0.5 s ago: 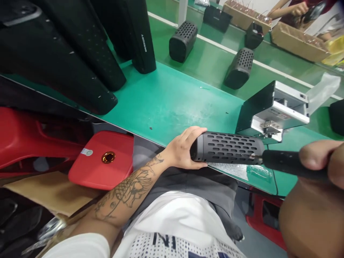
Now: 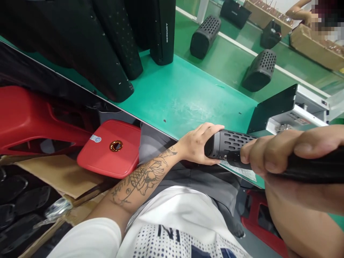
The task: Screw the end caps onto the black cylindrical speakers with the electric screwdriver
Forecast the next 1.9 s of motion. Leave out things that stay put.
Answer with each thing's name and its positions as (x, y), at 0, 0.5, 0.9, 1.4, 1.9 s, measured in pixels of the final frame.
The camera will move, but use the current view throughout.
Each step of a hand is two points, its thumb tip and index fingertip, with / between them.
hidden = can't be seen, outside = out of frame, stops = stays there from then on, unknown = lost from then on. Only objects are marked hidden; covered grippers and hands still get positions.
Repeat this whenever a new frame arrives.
black perforated cylindrical speaker: (232, 146) (233, 147) (240, 156) (243, 157) (241, 145)
black electric screwdriver: hidden (335, 186) outside outside outside
left hand: (219, 162)/(224, 128) (217, 161)/(222, 126) (223, 201)/(228, 174) (239, 173)/(254, 145) (227, 156)/(239, 128)

